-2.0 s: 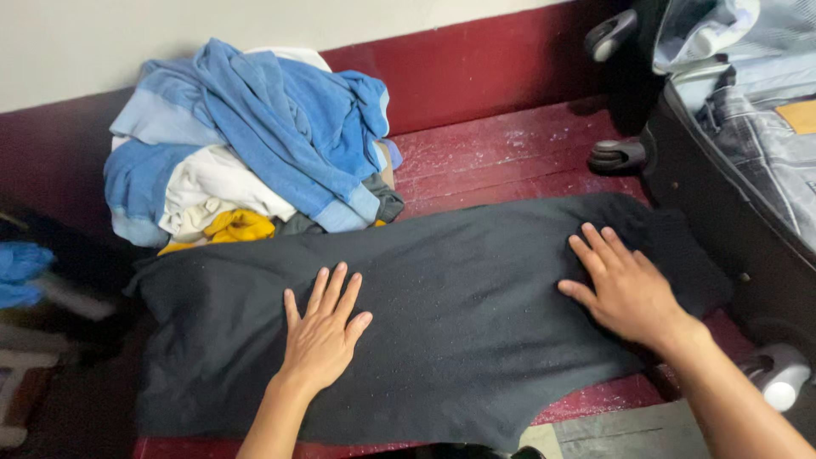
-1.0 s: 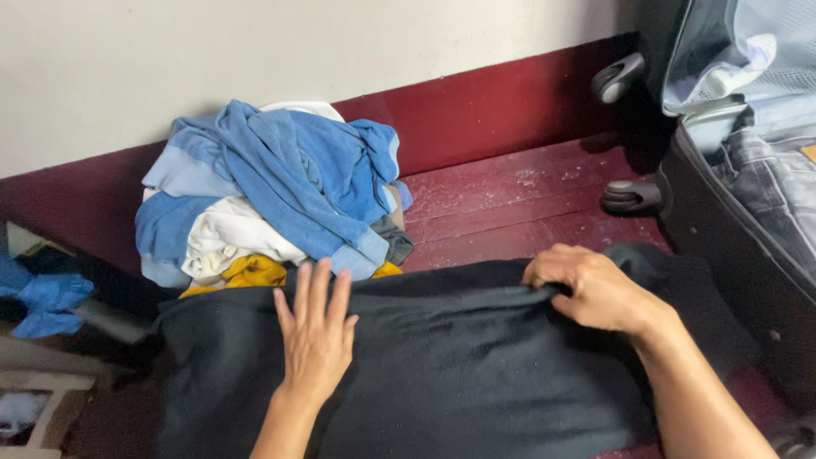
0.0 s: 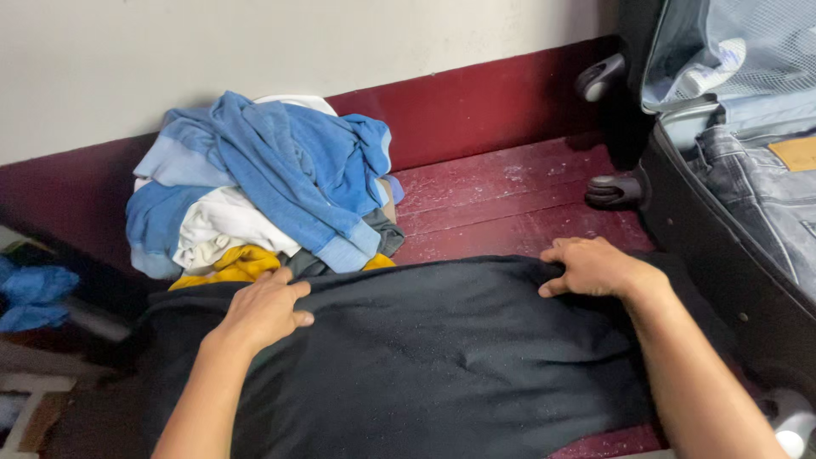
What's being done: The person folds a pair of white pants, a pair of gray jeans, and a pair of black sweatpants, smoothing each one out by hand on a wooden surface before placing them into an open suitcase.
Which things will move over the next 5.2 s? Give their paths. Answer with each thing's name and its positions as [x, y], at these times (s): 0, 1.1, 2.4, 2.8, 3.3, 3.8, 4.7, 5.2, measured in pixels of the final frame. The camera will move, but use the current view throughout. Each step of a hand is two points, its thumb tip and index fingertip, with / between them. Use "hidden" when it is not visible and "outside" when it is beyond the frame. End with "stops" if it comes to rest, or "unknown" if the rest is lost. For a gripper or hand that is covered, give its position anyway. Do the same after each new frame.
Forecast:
black sweatpants: [427, 357] [310, 213] [427, 358] stops
left hand: [309, 319]/[307, 288] [58, 319]/[67, 294] [298, 360]/[277, 320] outside/[378, 427] [368, 443]/[367, 447] [430, 449]/[421, 417] [355, 406]/[337, 368] [455, 368]/[433, 320]
right hand: [541, 291]/[539, 252] [668, 122]/[647, 82] [564, 335]/[558, 285] [572, 368]/[551, 330] [576, 407]/[569, 395] [504, 365]/[501, 338] [506, 326]/[503, 279] [490, 318]/[495, 293]

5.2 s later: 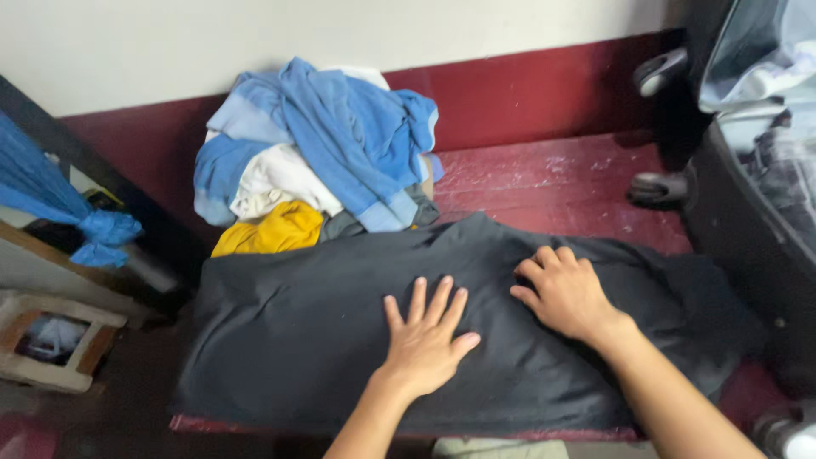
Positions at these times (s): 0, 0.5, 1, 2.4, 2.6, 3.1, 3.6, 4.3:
left hand: [477, 336]/[461, 288] [422, 317]/[399, 281] [386, 312]/[364, 280] [388, 304]/[373, 289] [352, 304]/[353, 301] [339, 297]/[336, 288] [464, 338]/[460, 295] [329, 293]/[269, 282]
right hand: [517, 294]/[525, 272] [517, 302]/[514, 270] [511, 306]/[509, 260] stops

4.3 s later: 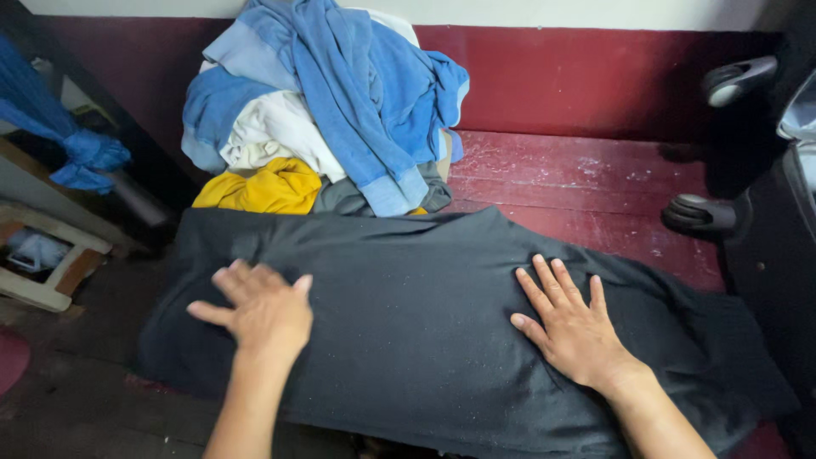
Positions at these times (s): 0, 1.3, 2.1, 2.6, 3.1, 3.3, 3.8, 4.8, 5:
black sweatpants: [453, 331] [440, 328] [443, 311] [447, 317] [440, 314] [439, 317] [449, 326] [442, 348] [442, 346]
left hand: [318, 273]/[255, 250] [447, 250]/[446, 237] [372, 239]/[365, 234] [358, 239]/[352, 218] [457, 246]/[465, 222] [481, 236]/[468, 219] [470, 278]/[470, 266] [361, 293]/[372, 271] [366, 297]/[363, 276]
right hand: [517, 322]/[520, 269] [503, 319]/[492, 292] [508, 228]/[514, 222] [488, 250]/[498, 199] [509, 318]/[511, 248] [582, 316]/[617, 269] [568, 337]/[597, 280] [528, 296]/[525, 263] [450, 311]/[448, 283]

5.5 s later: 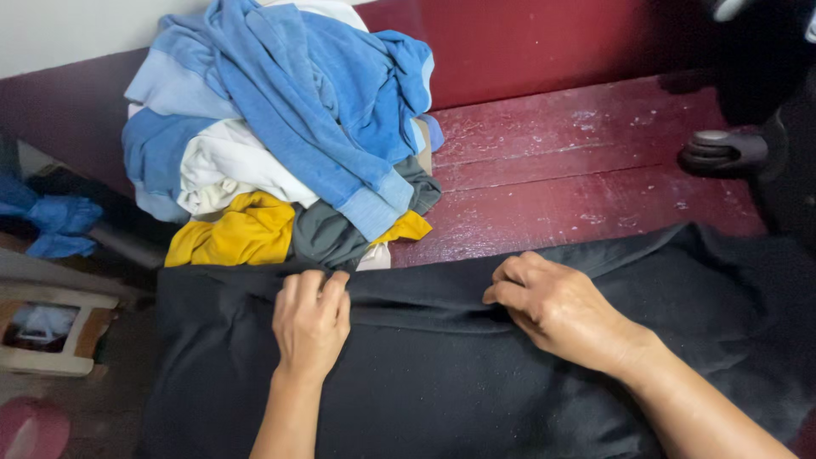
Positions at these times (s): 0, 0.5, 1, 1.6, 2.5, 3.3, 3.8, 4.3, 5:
black sweatpants: [465, 360] [466, 354] [468, 352] [468, 352] [468, 337] [508, 340] [548, 321] [536, 339] [515, 342]
left hand: [345, 293]/[347, 275] [372, 314]/[356, 301] [393, 322]/[401, 293] [404, 325]/[408, 287] [156, 376]/[162, 388] [546, 435]/[592, 404] [421, 365]/[410, 310] [354, 277]/[327, 256] [338, 295]/[312, 269]
right hand: [509, 312]/[489, 297] [485, 330]/[484, 309] [627, 289]/[654, 230] [505, 360]/[488, 300] [492, 357]/[487, 316] [657, 261]/[569, 268] [714, 289]/[690, 288] [738, 340]/[797, 263] [648, 353]/[603, 323]

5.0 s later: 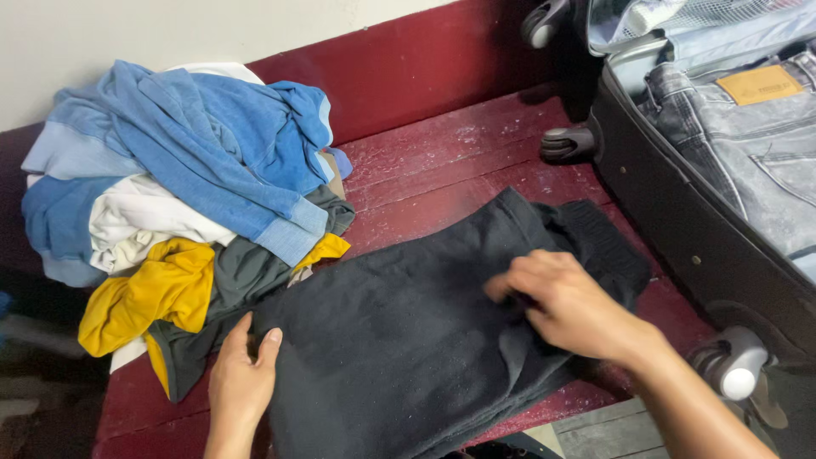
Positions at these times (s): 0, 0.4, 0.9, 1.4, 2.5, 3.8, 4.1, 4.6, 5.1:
black sweatpants: [440, 331] [439, 334] [433, 331] [430, 302] [474, 279] [458, 267] stops
left hand: [276, 327]/[247, 308] [406, 308]/[380, 261] [291, 331]/[250, 308] [323, 375]/[276, 344] [420, 184]/[410, 178] [432, 194]/[413, 163] [455, 230]/[441, 191] [441, 221]/[421, 186] [461, 275]/[446, 231]
right hand: [539, 314]/[502, 297] [506, 316]/[480, 278] [543, 284]/[570, 255] [510, 171]/[483, 135] [531, 179]/[544, 156] [472, 219]/[472, 180] [472, 220]/[472, 180] [472, 218]/[473, 177] [477, 214]/[477, 175]

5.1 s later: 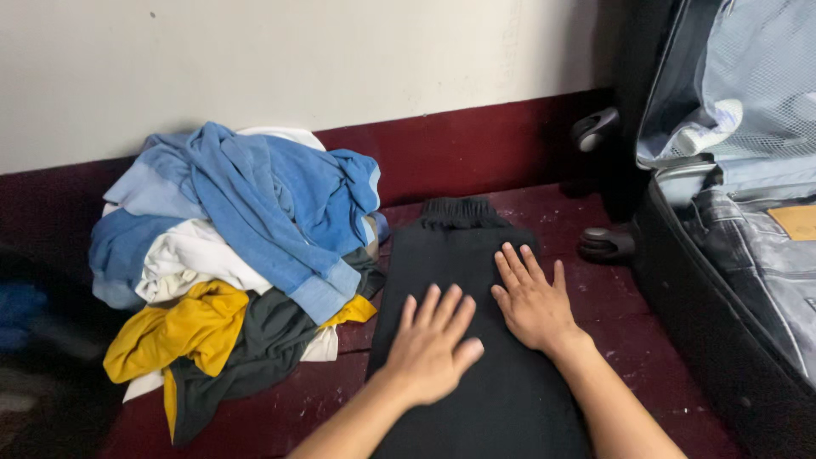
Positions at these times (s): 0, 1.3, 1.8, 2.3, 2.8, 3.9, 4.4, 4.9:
black sweatpants: [474, 342] [474, 342] [474, 342] [474, 342] [474, 342] [469, 353] [467, 356] [463, 362]
left hand: [475, 350]/[465, 303] [481, 360]/[459, 308] [482, 378]/[459, 320] [488, 395]/[465, 330] [487, 391]/[477, 335] [379, 417]/[383, 418] outside outside/[445, 399]
right hand: [497, 291]/[501, 253] [476, 303]/[466, 269] [473, 301]/[468, 265] [473, 299]/[467, 263] [474, 297]/[470, 262] [415, 369]/[409, 327] [419, 369]/[411, 327] outside/[466, 411]

